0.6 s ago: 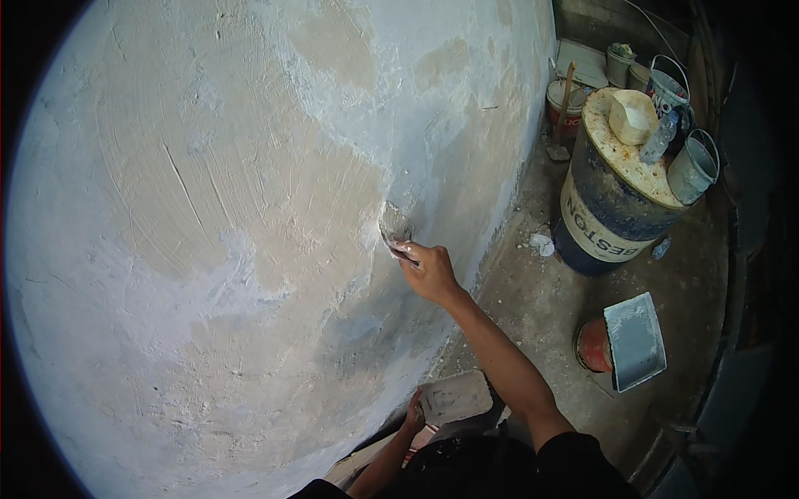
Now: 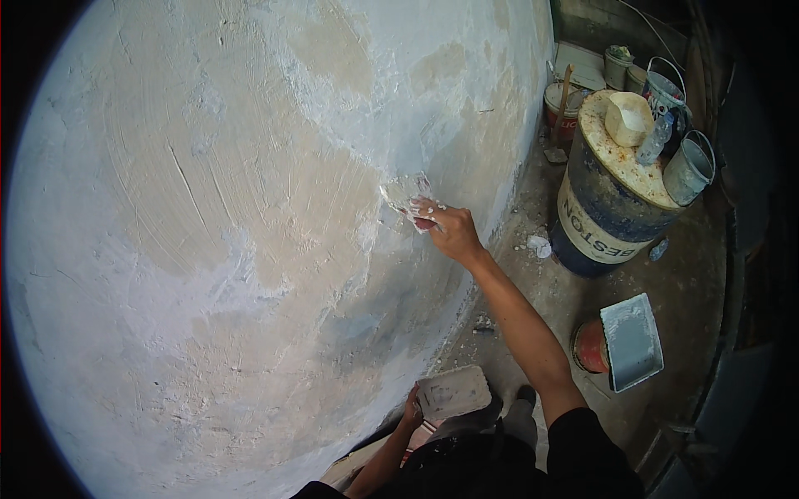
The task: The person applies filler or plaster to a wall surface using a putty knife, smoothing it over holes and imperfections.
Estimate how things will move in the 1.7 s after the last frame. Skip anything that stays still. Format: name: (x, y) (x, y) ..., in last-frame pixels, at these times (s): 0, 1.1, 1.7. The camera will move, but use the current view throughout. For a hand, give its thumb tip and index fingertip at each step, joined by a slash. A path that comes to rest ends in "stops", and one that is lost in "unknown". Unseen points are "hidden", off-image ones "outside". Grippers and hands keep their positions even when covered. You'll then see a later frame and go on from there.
red putty knife: (411, 208) (554, 328) (592, 289)
white rectangular plaster tray: (453, 392) (490, 340) (563, 276)
left hand: (417, 385)/(432, 382) (449, 335)/(470, 332) (527, 287)/(537, 279)
right hand: (430, 221)/(421, 212) (566, 329)/(565, 319) (603, 286)/(600, 280)

